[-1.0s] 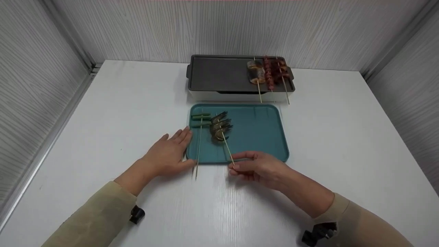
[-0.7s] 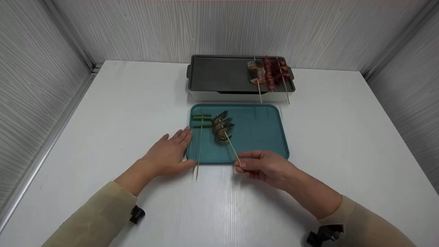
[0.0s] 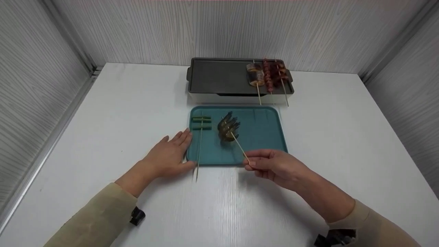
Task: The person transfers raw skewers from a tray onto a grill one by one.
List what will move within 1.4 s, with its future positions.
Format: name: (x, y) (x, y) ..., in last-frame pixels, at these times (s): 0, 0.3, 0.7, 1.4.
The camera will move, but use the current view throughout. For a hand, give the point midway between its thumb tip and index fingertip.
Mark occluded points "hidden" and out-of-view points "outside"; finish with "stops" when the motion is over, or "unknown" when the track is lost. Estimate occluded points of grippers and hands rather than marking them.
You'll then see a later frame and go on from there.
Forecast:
shrimp skewer: (228, 128) (229, 124) (231, 108) (235, 63)
right hand: (244, 156) (247, 155) (250, 145) (241, 95)

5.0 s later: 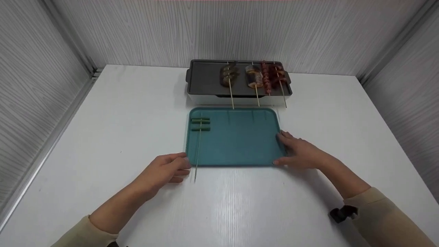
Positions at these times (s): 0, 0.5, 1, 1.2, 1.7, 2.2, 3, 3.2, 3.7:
green vegetable skewer: (200, 127) (200, 127) (200, 126) (200, 126) (199, 117) (195, 97) (200, 67) (200, 66) (200, 72)
left hand: (185, 154) (190, 159) (193, 156) (194, 158) (193, 156) (189, 142) (197, 104) (197, 101) (199, 100)

